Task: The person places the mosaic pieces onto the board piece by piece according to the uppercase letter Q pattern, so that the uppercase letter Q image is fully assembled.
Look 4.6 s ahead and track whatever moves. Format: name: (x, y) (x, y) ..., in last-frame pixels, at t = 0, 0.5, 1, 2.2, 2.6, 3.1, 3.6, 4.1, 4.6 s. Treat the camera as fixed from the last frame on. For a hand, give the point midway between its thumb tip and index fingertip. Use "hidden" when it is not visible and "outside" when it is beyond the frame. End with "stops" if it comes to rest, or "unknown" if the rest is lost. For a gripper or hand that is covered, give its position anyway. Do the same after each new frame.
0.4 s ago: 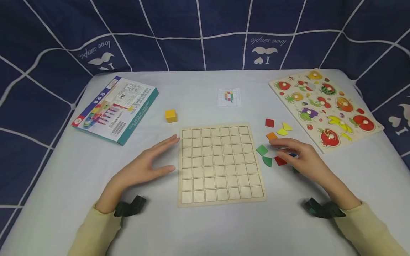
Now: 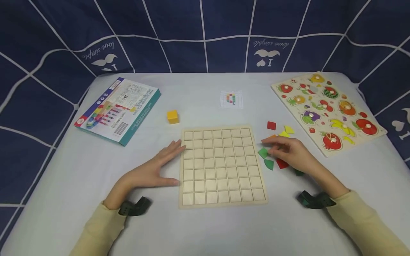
light green square tile: (263, 153) (263, 153) (264, 154) (234, 138) (230, 146) (230, 151) stops
right hand: (266, 150) (264, 155) (264, 157) (233, 141) (229, 149) (227, 153) (227, 154) (230, 152) (283, 140)

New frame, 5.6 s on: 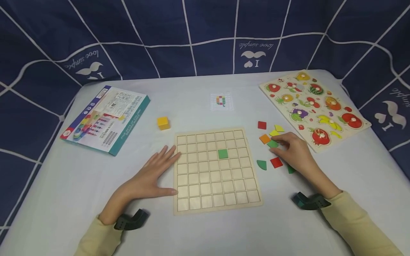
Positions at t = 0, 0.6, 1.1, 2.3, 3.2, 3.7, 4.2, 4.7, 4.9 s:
light green square tile: (273, 144) (274, 143) (240, 147) (224, 163) stops
red square tile: (276, 163) (276, 163) (276, 163) (276, 163) (276, 163) (276, 162) (275, 159) (244, 148) (226, 156)
right hand: (272, 146) (273, 144) (238, 150) (222, 165) (276, 162) (277, 166) (275, 162) (242, 152) (224, 159)

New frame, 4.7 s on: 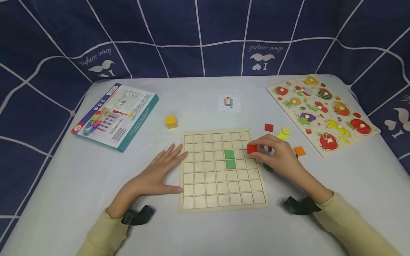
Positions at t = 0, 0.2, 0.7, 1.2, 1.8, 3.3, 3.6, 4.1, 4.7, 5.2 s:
red square tile: (252, 149) (234, 156) (222, 171) (222, 176) stops
green quarter-circle tile: (268, 168) (268, 168) (268, 168) (268, 168) hidden (269, 165) (268, 166) (266, 157) (240, 164) (232, 174)
right hand: (249, 153) (231, 160) (217, 175) (217, 179) (243, 164) (269, 168) (268, 169) (268, 159) (242, 162) (233, 174)

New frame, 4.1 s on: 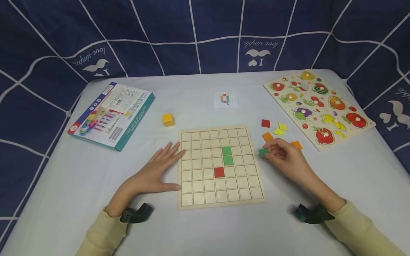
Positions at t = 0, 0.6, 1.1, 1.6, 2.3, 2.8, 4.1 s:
green quarter-circle tile: (263, 153) (237, 160) (229, 171) stops
orange square tile: (267, 137) (267, 137) (267, 137) (267, 137) (267, 137) (267, 138) (243, 132)
right hand: (265, 155) (239, 159) (230, 171) (230, 172) (269, 140) (267, 138) (241, 132)

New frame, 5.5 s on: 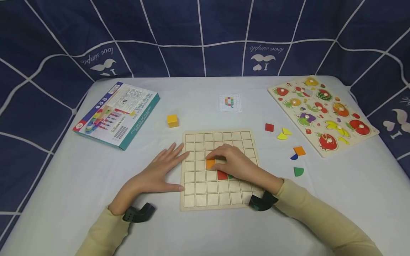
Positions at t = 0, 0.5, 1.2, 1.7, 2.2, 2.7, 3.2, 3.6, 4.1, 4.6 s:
orange square tile: (299, 151) (299, 151) (300, 150) (301, 152) (299, 149) (263, 134) (214, 147) (211, 153) stops
right hand: (206, 165) (249, 150) (302, 151) (300, 154) (296, 151) (260, 135) (209, 148) (204, 156) (208, 154) (277, 145)

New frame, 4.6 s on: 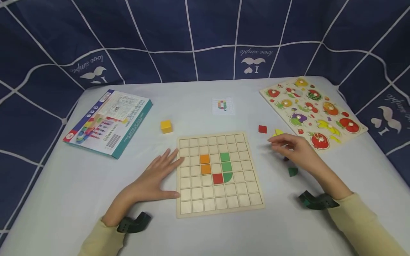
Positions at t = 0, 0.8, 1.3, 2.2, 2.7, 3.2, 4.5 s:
green quarter-circle tile: (293, 171) (293, 170) (294, 172) (213, 170) (207, 179) stops
right hand: (270, 146) (291, 173) (295, 174) (215, 171) (206, 180) (207, 179) (264, 126)

